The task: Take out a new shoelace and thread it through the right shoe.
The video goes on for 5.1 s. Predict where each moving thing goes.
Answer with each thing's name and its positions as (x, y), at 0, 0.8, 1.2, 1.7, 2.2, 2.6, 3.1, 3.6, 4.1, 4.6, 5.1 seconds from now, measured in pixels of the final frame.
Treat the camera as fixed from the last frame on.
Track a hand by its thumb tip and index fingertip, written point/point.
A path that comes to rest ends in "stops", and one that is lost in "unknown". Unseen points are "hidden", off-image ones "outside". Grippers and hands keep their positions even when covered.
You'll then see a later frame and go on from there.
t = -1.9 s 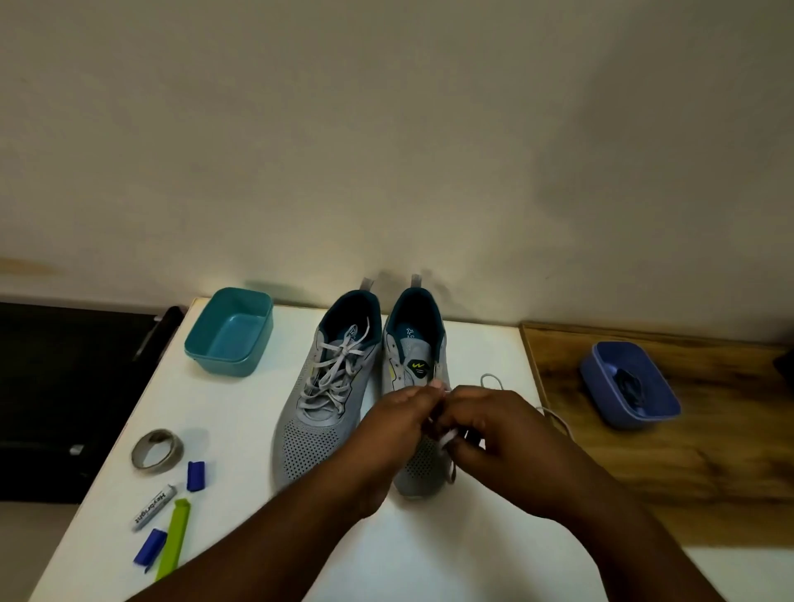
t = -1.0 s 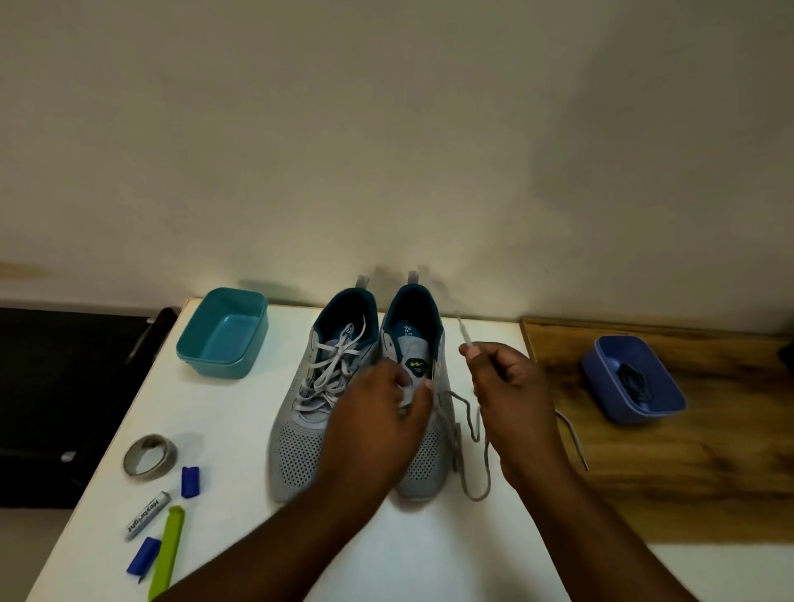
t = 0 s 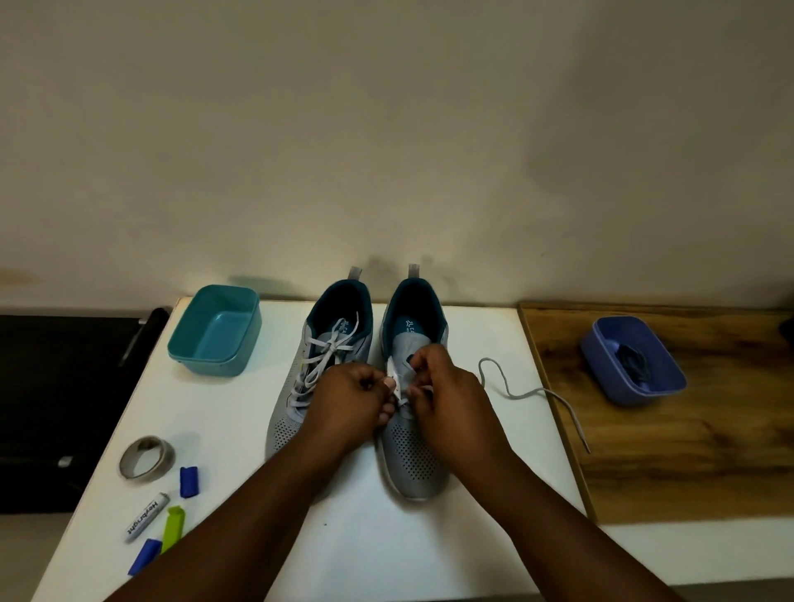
grey shoelace: (403, 401) (402, 402) (402, 403) (387, 409) (396, 399) (388, 402) (393, 413) (388, 411) (394, 406) (403, 418) (394, 411)
grey sneaker with teal lining: (413, 385) (415, 389) (416, 391) (410, 395) (404, 397) (411, 401) stops
left hand: (388, 380)/(393, 391) (393, 382)/(399, 401) (386, 389)/(397, 399) (374, 394)/(368, 401) (380, 391)/(386, 367) (380, 394)/(379, 403) (373, 383)/(382, 367) (302, 389)/(293, 387) (314, 372)/(304, 387) (404, 397)/(404, 383) (355, 415)/(344, 426)
right hand: (411, 385)/(412, 368) (409, 388)/(409, 363) (409, 389)/(404, 356) (391, 405)/(377, 356) (409, 404)/(387, 358) (401, 388)/(383, 370) (412, 408)/(387, 373) (424, 395)/(394, 372) (419, 406)/(394, 371) (414, 409)/(389, 379) (411, 395)/(389, 374)

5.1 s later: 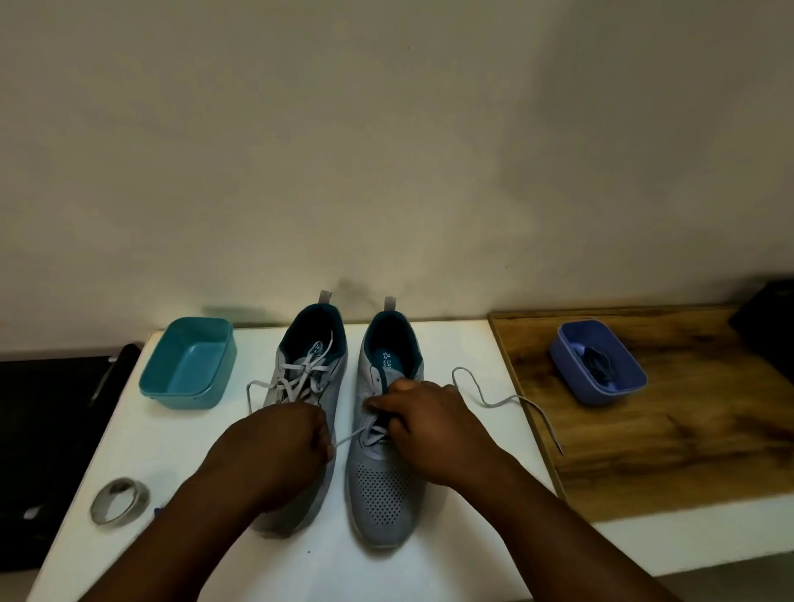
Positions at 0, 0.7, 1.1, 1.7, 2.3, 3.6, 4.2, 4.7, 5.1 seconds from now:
grey shoelace: (370, 431) (391, 433) (396, 431) (427, 415) (385, 413) (380, 443) (375, 437) (378, 434) (358, 420)
left hand: (332, 438)/(320, 450) (362, 434)/(349, 415) (376, 393)/(386, 373) (405, 399)/(415, 382) (405, 356)/(418, 352) (372, 425)/(368, 405) (370, 424)/(373, 409) (362, 412)/(377, 411) (295, 385)/(296, 393)
right hand: (387, 413)/(365, 395) (435, 392)/(448, 370) (439, 382)/(437, 393) (433, 388)/(431, 427) (396, 435)/(384, 448) (377, 413)/(374, 410) (378, 416)/(389, 427) (378, 410)/(377, 411) (360, 435)/(359, 390)

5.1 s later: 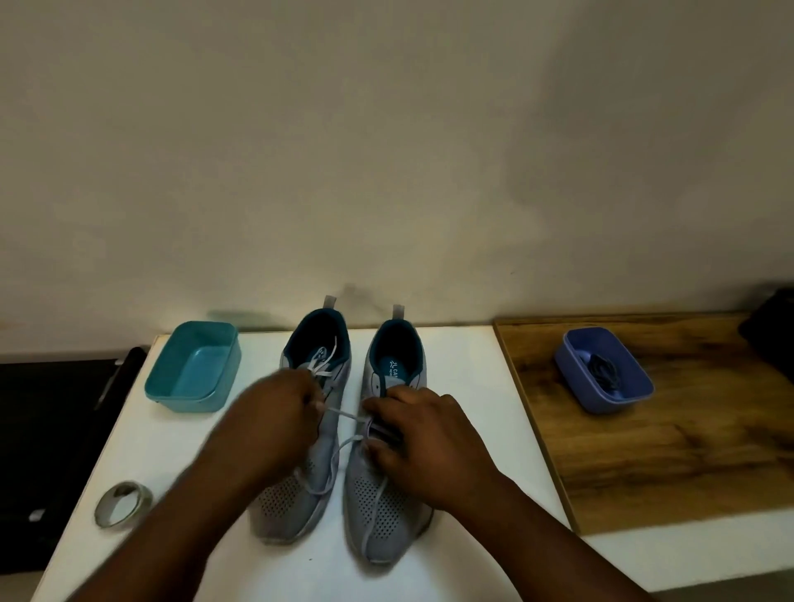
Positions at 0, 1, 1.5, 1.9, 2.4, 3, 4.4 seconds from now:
grey shoelace: (362, 426) (366, 427) (374, 438) (377, 437) (378, 433) (385, 444) (360, 403)
left hand: (299, 390)/(300, 398) (221, 404)/(214, 411) (356, 405)/(355, 409) (306, 416)/(313, 377) (367, 408)/(364, 395) (372, 437)/(377, 443) (353, 395)/(388, 367)
right hand: (364, 441)/(363, 395) (350, 455)/(369, 397) (360, 472)/(369, 399) (362, 476)/(372, 395) (364, 463)/(374, 385) (368, 454)/(371, 406) (351, 437)/(341, 396)

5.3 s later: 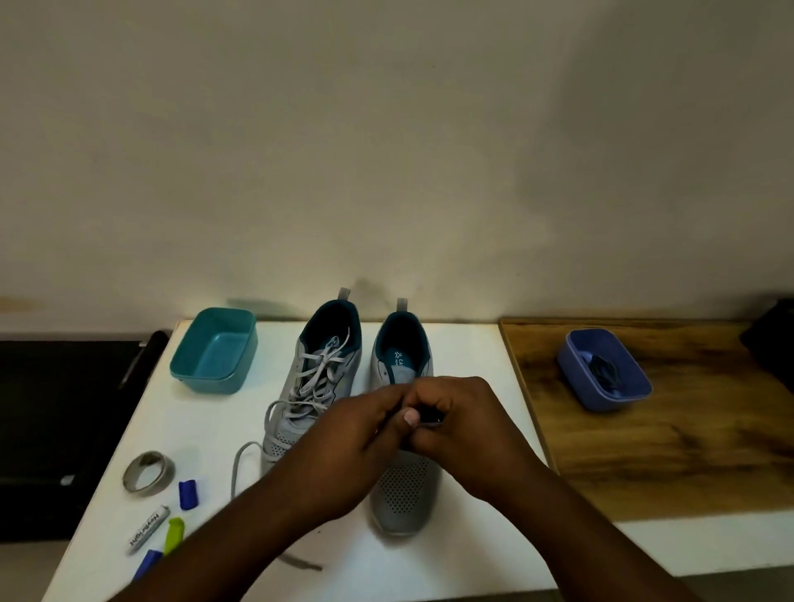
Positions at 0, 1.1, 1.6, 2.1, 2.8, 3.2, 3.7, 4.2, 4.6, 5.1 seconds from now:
grey shoelace: (412, 425) (408, 414) (411, 425) (412, 425) (417, 408) stops
grey sneaker with teal lining: (402, 420) (401, 420) (403, 420) (403, 420) (415, 413) (415, 409) (415, 409) (417, 409) (415, 409) (410, 404)
left hand: (426, 409)/(439, 407) (406, 382)/(407, 381) (409, 405)/(408, 405) (412, 405)/(406, 408) (432, 417)/(406, 390) (431, 426)/(413, 382) (427, 424)/(407, 383) (424, 430)/(406, 387) (424, 432)/(409, 389) (378, 415)/(383, 390)
right hand: (393, 434)/(405, 425) (401, 406)/(430, 408) (418, 416)/(417, 423) (416, 417)/(416, 419) (487, 376)/(480, 387) (431, 403)/(428, 400) (486, 365)/(487, 377) (457, 379)/(452, 384) (438, 400)/(435, 384) (458, 408)/(477, 366)

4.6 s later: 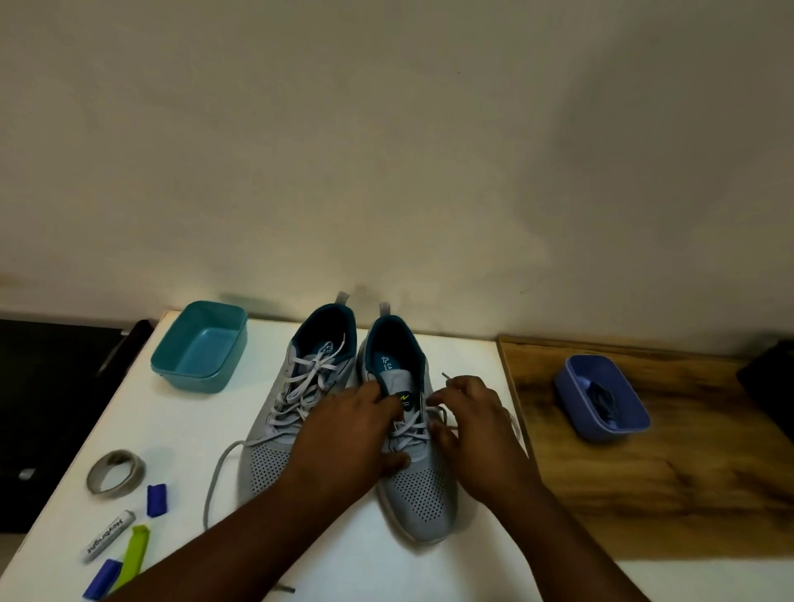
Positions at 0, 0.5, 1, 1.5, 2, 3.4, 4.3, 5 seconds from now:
grey shoelace: (411, 427) (410, 426) (373, 404) (373, 434) (404, 422) (415, 432) stops
left hand: (415, 452)/(403, 404) (370, 432)/(377, 405) (325, 325)/(347, 296) (387, 378)/(404, 398) (383, 370)/(389, 354) (424, 394)/(423, 401) (422, 402)/(423, 397) (419, 400)/(415, 401)
right hand: (432, 418)/(429, 400) (452, 429)/(474, 385) (396, 423)/(385, 427) (382, 453)/(361, 426) (427, 396)/(442, 397) (427, 414)/(417, 409) stops

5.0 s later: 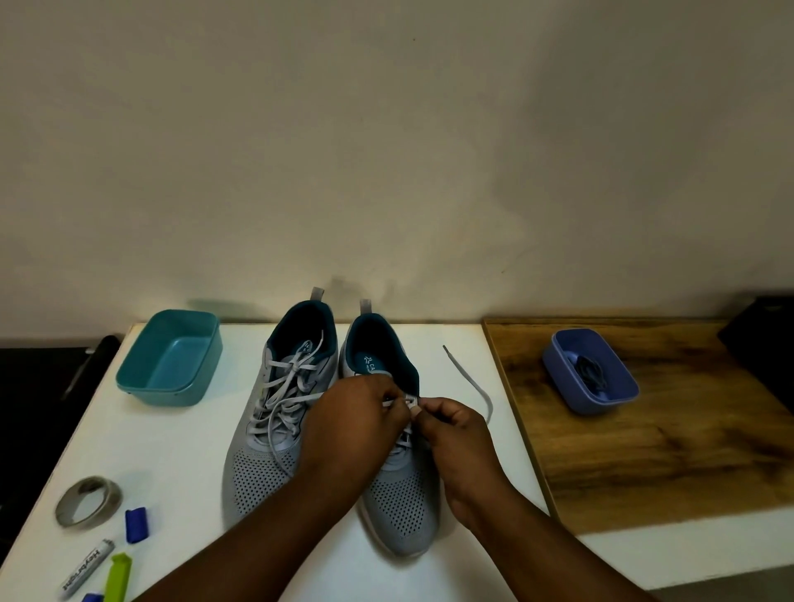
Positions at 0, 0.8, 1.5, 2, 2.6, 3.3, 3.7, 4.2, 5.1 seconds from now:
grey shoelace: (404, 432) (407, 427) (406, 407) (402, 402) (396, 408) (408, 411) (435, 406) (444, 402) (410, 421)
grey sneaker with teal lining: (391, 432) (393, 431) (392, 426) (390, 419) (382, 422) (381, 423) (381, 416) stops
left hand: (405, 393)/(402, 394) (411, 391)/(402, 393) (417, 411)/(374, 393) (409, 424)/(363, 383) (402, 432)/(368, 393) (404, 428)/(369, 370) (414, 444)/(423, 415) (484, 471)/(445, 473) (372, 397)/(400, 409)
right hand: (414, 411)/(404, 405) (415, 405)/(404, 405) (461, 387)/(463, 375) (527, 372)/(527, 370) (487, 374)/(489, 371) (420, 429)/(432, 418) (445, 413)/(446, 418) (531, 332)/(518, 329) (376, 400)/(364, 400)

